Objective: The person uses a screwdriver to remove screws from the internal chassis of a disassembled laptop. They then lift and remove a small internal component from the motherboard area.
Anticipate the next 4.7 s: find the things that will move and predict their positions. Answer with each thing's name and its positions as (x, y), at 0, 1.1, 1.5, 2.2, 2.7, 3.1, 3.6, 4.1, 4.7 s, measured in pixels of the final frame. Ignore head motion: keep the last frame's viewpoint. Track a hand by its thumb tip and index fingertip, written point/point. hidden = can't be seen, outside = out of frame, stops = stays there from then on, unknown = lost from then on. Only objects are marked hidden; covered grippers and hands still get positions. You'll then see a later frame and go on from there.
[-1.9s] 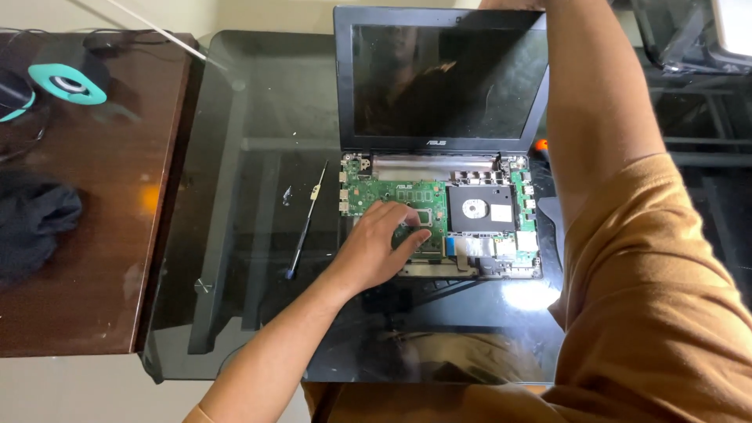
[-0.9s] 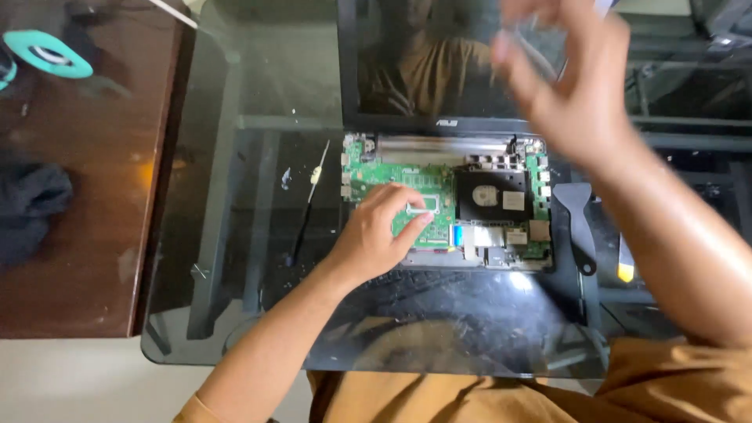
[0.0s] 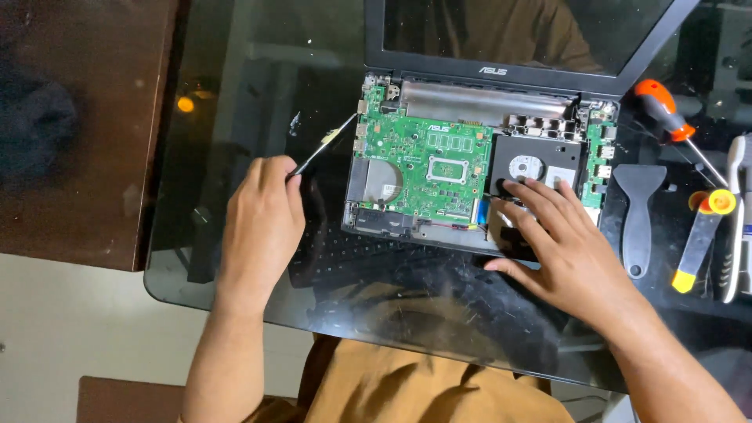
thin precision screwdriver with yellow tape: (310, 159) (298, 178) (298, 186) (302, 185) (302, 185) (302, 185) (302, 185) (302, 185) (300, 145)
left hand: (294, 181)/(292, 176) (298, 213)/(293, 192) (301, 215)/(296, 195) (383, 262)/(372, 220) (379, 252)/(363, 208) (365, 235)/(351, 203) (365, 233)/(350, 205) (314, 207)/(297, 191) (282, 171)/(281, 158)
right hand: (486, 269)/(495, 203) (432, 283)/(428, 226) (382, 270)/(375, 204) (389, 274)/(380, 201) (383, 259)/(382, 204) (384, 258)/(391, 200) (379, 230)/(380, 205) (441, 271)/(443, 231) (497, 252)/(522, 174)

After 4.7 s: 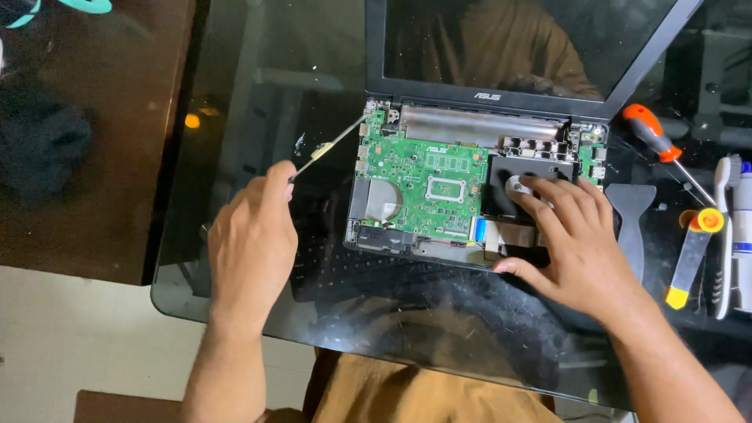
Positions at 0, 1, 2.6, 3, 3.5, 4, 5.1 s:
left hand: (288, 191)/(288, 178) (257, 143)/(283, 156) (325, 138)/(333, 149) (318, 134)/(330, 153) (308, 132)/(333, 143) (309, 143)/(305, 169) (320, 139)/(344, 136)
right hand: (495, 268)/(518, 194) (489, 275)/(504, 190) stops

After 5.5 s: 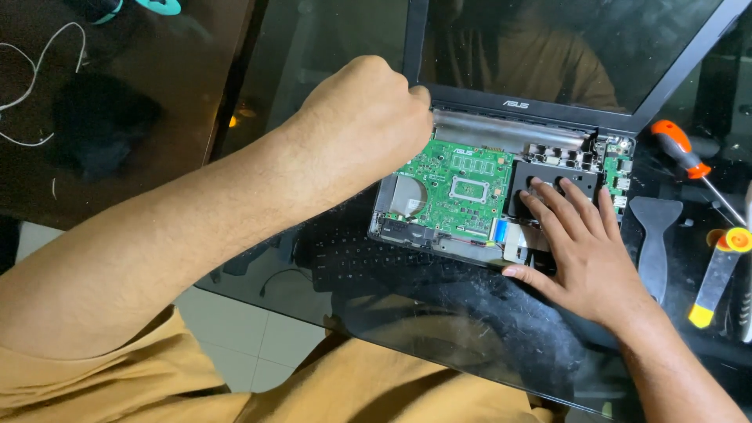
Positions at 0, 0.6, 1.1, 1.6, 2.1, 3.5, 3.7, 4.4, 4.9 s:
thin precision screwdriver with yellow tape: hidden (412, 159) (482, 202) (498, 200) (502, 222) (341, 128) (343, 127) (362, 117) (363, 119)
left hand: (365, 128)/(378, 130) (388, 127)/(362, 148) (451, 187)/(422, 198) (473, 199)/(462, 197) (488, 222)/(483, 218) (322, 119)/(313, 127) (323, 118)/(316, 125) (327, 94)/(335, 108) (322, 92)/(336, 109)
right hand: (508, 274)/(525, 193) (513, 268)/(531, 193) (559, 230)/(566, 220) (551, 231)/(555, 228) (537, 229)/(547, 212) (548, 249)/(549, 262) (553, 248)/(543, 233) (540, 245)/(538, 227) (537, 244)/(537, 226)

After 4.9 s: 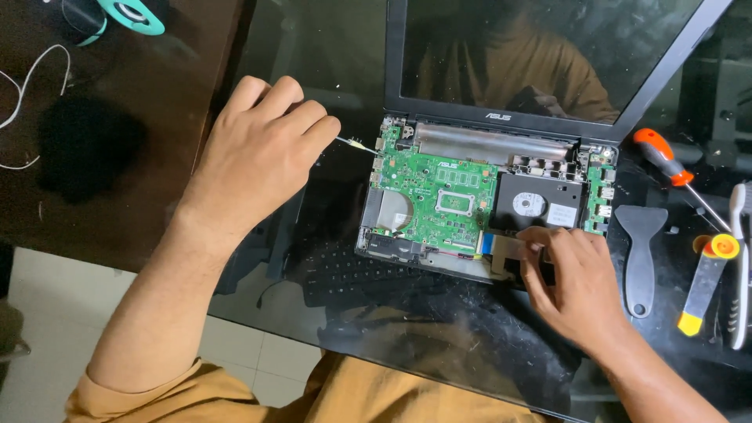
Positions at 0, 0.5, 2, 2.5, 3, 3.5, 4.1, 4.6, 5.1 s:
left hand: (301, 115)/(316, 131) (301, 114)/(312, 134) (358, 118)/(339, 135) (348, 104)/(329, 115) (363, 105)/(337, 121) (359, 115)/(341, 124) (365, 121)/(352, 124) (369, 117)/(353, 129) (366, 116)/(354, 132)
right hand: (525, 258)/(524, 239) (525, 256)/(524, 239) (517, 258)/(521, 241) (515, 258)/(520, 237) (513, 259)/(521, 238) stops

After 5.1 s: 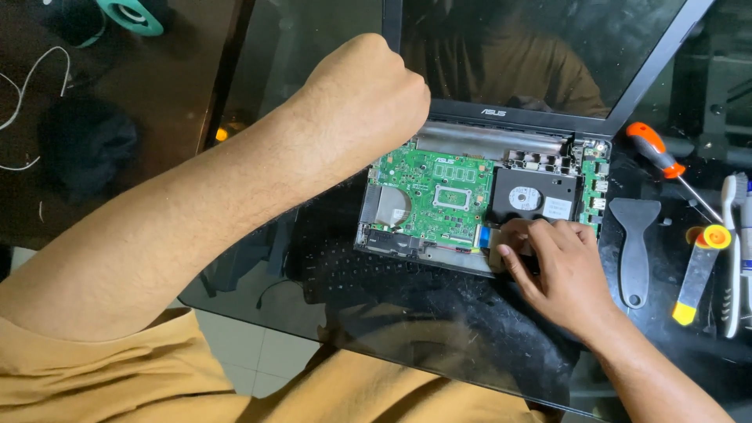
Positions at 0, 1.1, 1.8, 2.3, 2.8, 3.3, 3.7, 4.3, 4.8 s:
thin precision screwdriver with yellow tape: hidden hidden hidden (413, 145) (450, 235) (462, 234) (470, 241) (464, 247) (466, 250)
left hand: (364, 110)/(352, 125) (367, 101)/(341, 119) (357, 110)/(353, 114) (390, 134)/(372, 136) (425, 230)/(415, 231) (437, 234)/(436, 230) (455, 242)/(450, 240) (460, 249)/(452, 245) (457, 250)/(451, 248)
right hand: (506, 251)/(521, 244) (506, 251)/(517, 239) (505, 252)/(514, 235) (514, 248)/(524, 225) (536, 248)/(546, 241) (552, 235)/(578, 250) (506, 256)/(526, 277) (494, 255)/(504, 254) (492, 259)/(509, 238)

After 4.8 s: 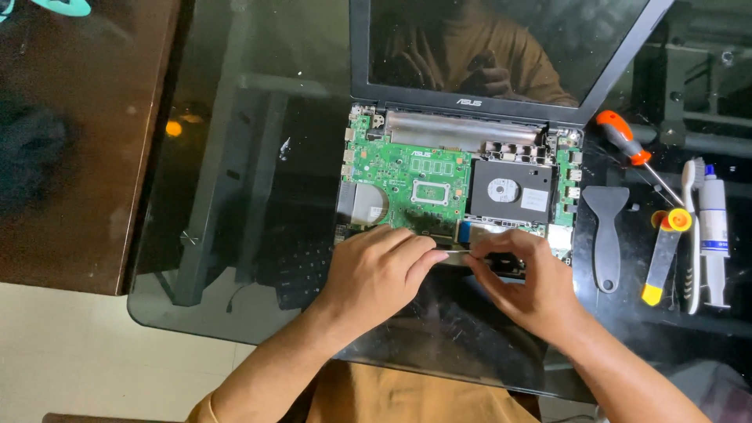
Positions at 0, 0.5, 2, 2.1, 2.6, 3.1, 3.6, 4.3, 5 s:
thin precision screwdriver with yellow tape: (449, 251) (438, 231) (315, 117) (316, 117) (345, 103) (363, 107) stops
left hand: (441, 252)/(433, 250) (416, 234)/(413, 232) (289, 102)/(276, 128) (287, 103)/(276, 126) (313, 69)/(309, 93) (346, 53)/(323, 64) (342, 51)/(327, 61) (348, 48)/(350, 53) (343, 48)/(339, 63)
right hand: (474, 257)/(491, 237) (478, 263)/(521, 225) (458, 285)/(476, 211) stops

